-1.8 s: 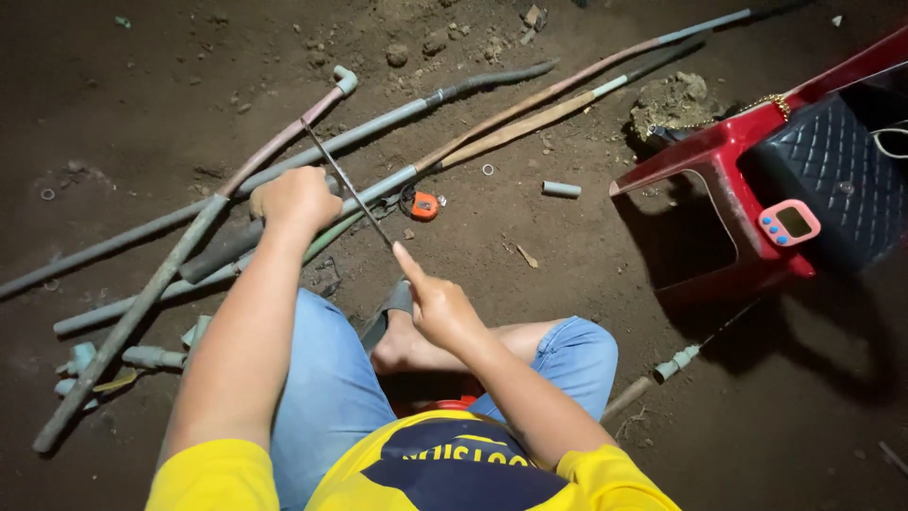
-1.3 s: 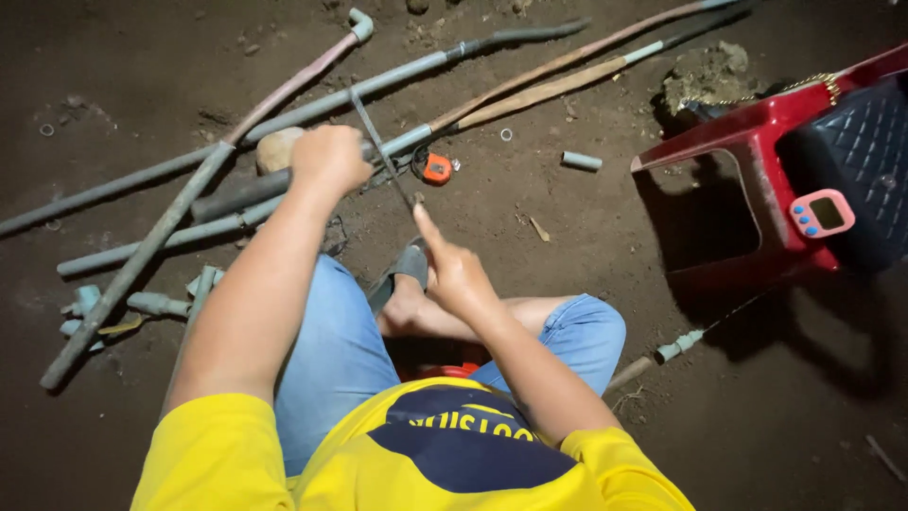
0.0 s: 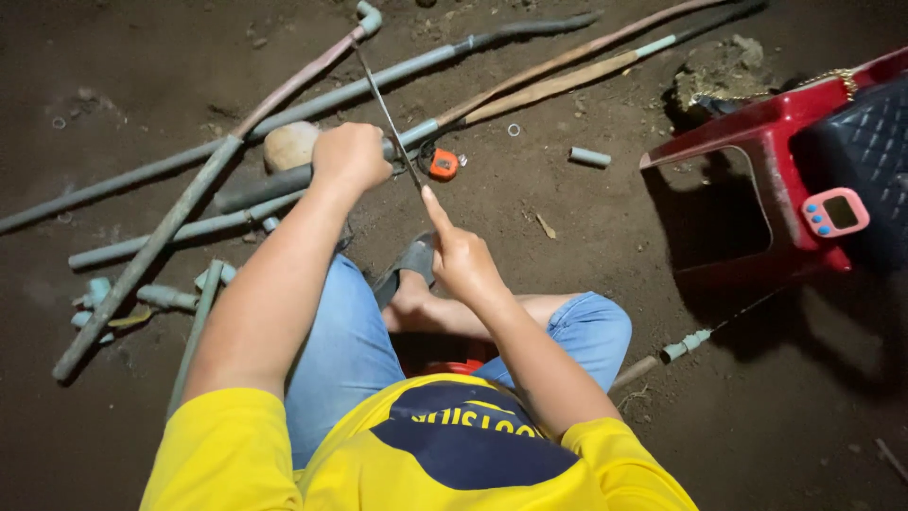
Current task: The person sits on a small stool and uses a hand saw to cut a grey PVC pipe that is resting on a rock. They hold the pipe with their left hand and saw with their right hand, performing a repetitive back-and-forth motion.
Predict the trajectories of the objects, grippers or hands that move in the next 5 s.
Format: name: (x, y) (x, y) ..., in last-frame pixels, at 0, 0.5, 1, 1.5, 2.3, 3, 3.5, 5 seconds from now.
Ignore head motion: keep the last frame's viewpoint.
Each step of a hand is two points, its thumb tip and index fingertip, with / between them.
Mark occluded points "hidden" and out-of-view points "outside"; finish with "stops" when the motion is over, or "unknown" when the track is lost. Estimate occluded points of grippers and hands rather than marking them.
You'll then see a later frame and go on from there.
hand saw: (396, 136) (395, 156) (389, 144) (388, 132) (400, 145) (397, 126) (394, 157) (385, 149)
short dark grey PVC pipe: (304, 176) (281, 174) (275, 165) (276, 168) (314, 174) (319, 167) (288, 170) (272, 172)
left hand: (377, 165)/(374, 155) (372, 150)/(355, 148) (354, 149)/(343, 144) (353, 148)/(343, 146) (378, 153)/(372, 148) (383, 149)/(380, 146) (356, 144)/(353, 142) (347, 147)/(337, 137)
right hand: (442, 243)/(428, 188) (439, 252)/(418, 190) (430, 253)/(417, 196) (435, 248)/(411, 183) (448, 248)/(435, 194) (439, 238)/(428, 181) (433, 271)/(427, 208) (420, 271)/(419, 206)

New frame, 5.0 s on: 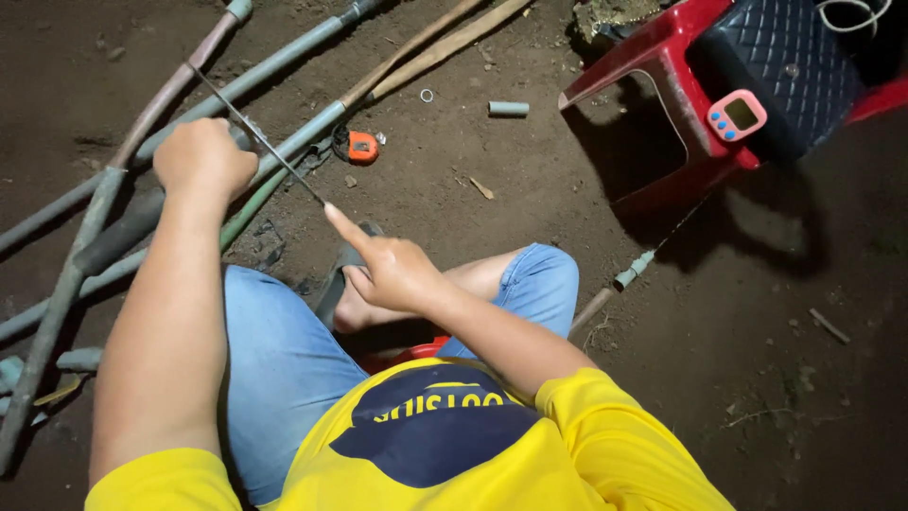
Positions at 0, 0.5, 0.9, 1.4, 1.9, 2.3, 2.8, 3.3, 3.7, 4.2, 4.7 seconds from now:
hand saw: (275, 155) (293, 163) (294, 150) (294, 150) (289, 157) (295, 149) (294, 139) (293, 160) (292, 155) (289, 140) (283, 157)
short dark grey PVC pipe: (159, 206) (176, 201) (192, 197) (194, 200) (181, 199) (194, 194) (201, 193) (179, 200) (182, 198) (194, 196) (173, 201)
left hand: (239, 160)/(226, 151) (257, 163)/(250, 155) (274, 167)/(268, 157) (270, 162)/(264, 153) (263, 163)/(255, 155) (276, 165)/(271, 155) (282, 165)/(275, 154) (261, 162)/(251, 153) (262, 163)/(256, 152) (274, 164)/(267, 151) (253, 160)/(243, 152)
right hand: (351, 274)/(331, 207) (359, 272)/(342, 210) (355, 263)/(337, 196) (358, 259)/(341, 194) (356, 271)/(339, 206) (355, 263)/(337, 197) (357, 255)/(340, 187) (359, 271)/(343, 207) (358, 266)/(340, 201) (354, 258)/(338, 189) (354, 270)/(336, 205)

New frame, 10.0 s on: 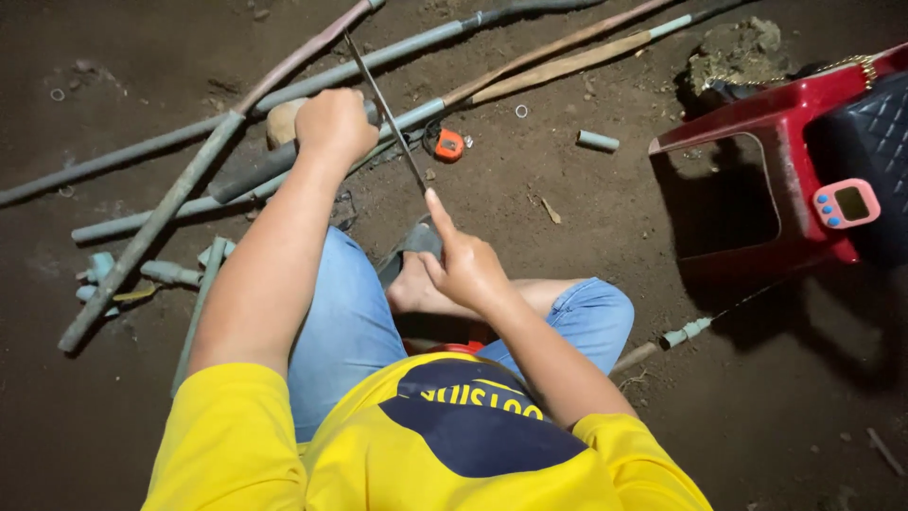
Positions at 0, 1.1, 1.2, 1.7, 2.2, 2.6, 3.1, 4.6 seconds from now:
hand saw: (397, 132) (395, 137) (405, 124) (393, 134) (406, 119) (403, 121) (411, 134) (417, 134)
short dark grey PVC pipe: (291, 155) (278, 152) (294, 153) (279, 150) (306, 157) (303, 160) (303, 152) (335, 162)
left hand: (368, 130)/(357, 126) (355, 134)/(345, 126) (375, 142)/(364, 135) (357, 128)/(344, 123) (381, 144)/(380, 133) (375, 134)/(370, 129) (382, 131)/(374, 119) (436, 170)/(410, 154)
right hand: (427, 259)/(431, 192) (429, 257)/(429, 197) (425, 248)/(432, 179) (427, 257)/(432, 192) (430, 252)/(438, 183) (429, 245)/(435, 179) (438, 246)/(442, 181) (471, 226)/(463, 194)

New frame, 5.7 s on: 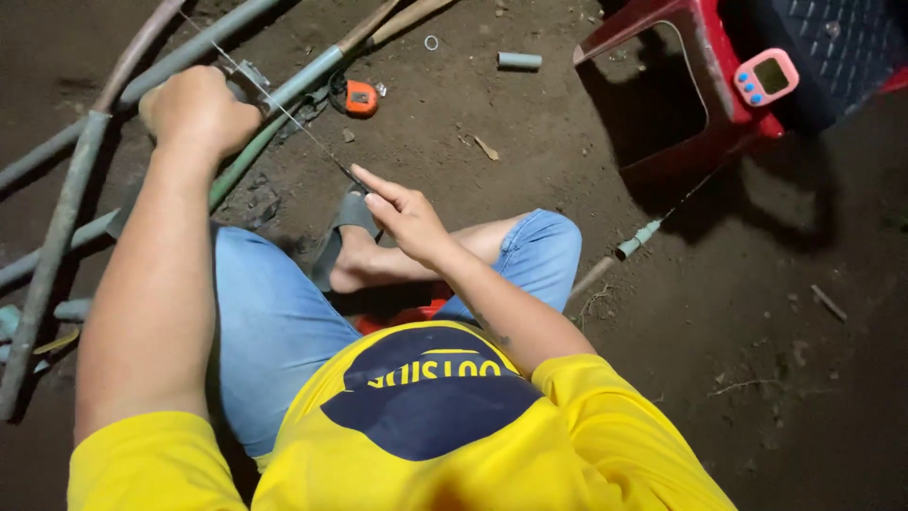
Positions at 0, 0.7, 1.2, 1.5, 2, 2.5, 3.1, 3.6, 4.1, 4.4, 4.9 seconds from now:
hand saw: (287, 114) (299, 130) (295, 114) (310, 115) (294, 120) (301, 101) (298, 111) (290, 97) (287, 107) (285, 116) (277, 97)
short dark grey PVC pipe: (173, 159) (167, 161) (181, 165) (197, 163) (176, 167) (198, 161) (176, 160) (182, 156) (173, 159) (162, 160) (169, 162)
left hand: (243, 114)/(227, 117) (248, 121)/(235, 124) (253, 122)/(246, 121) (271, 123)/(264, 124) (249, 120)/(239, 114) (281, 126)/(266, 122) (254, 119)/(246, 110) (264, 115)/(249, 108) (245, 105)/(232, 99) (242, 109)/(223, 97) (259, 121)/(245, 111)
right hand: (369, 198)/(355, 168) (369, 204)/(356, 174) (368, 198)/(357, 167) (371, 193)/(363, 163) (370, 211)/(362, 182) (369, 194)/(360, 164) (369, 194)/(360, 168) (366, 186)/(356, 160) (361, 193)/(351, 169) (360, 195)/(352, 171) (348, 183)/(341, 159)

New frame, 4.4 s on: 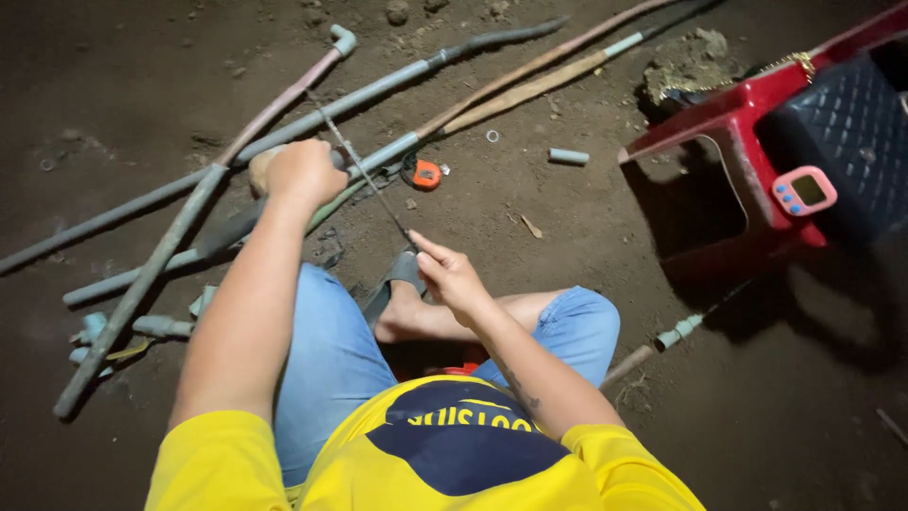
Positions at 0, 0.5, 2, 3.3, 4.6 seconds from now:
left hand: (338, 175)/(324, 164) (350, 185)/(339, 177) (328, 179)/(318, 178) (350, 191)/(345, 181) (332, 186)/(326, 178)

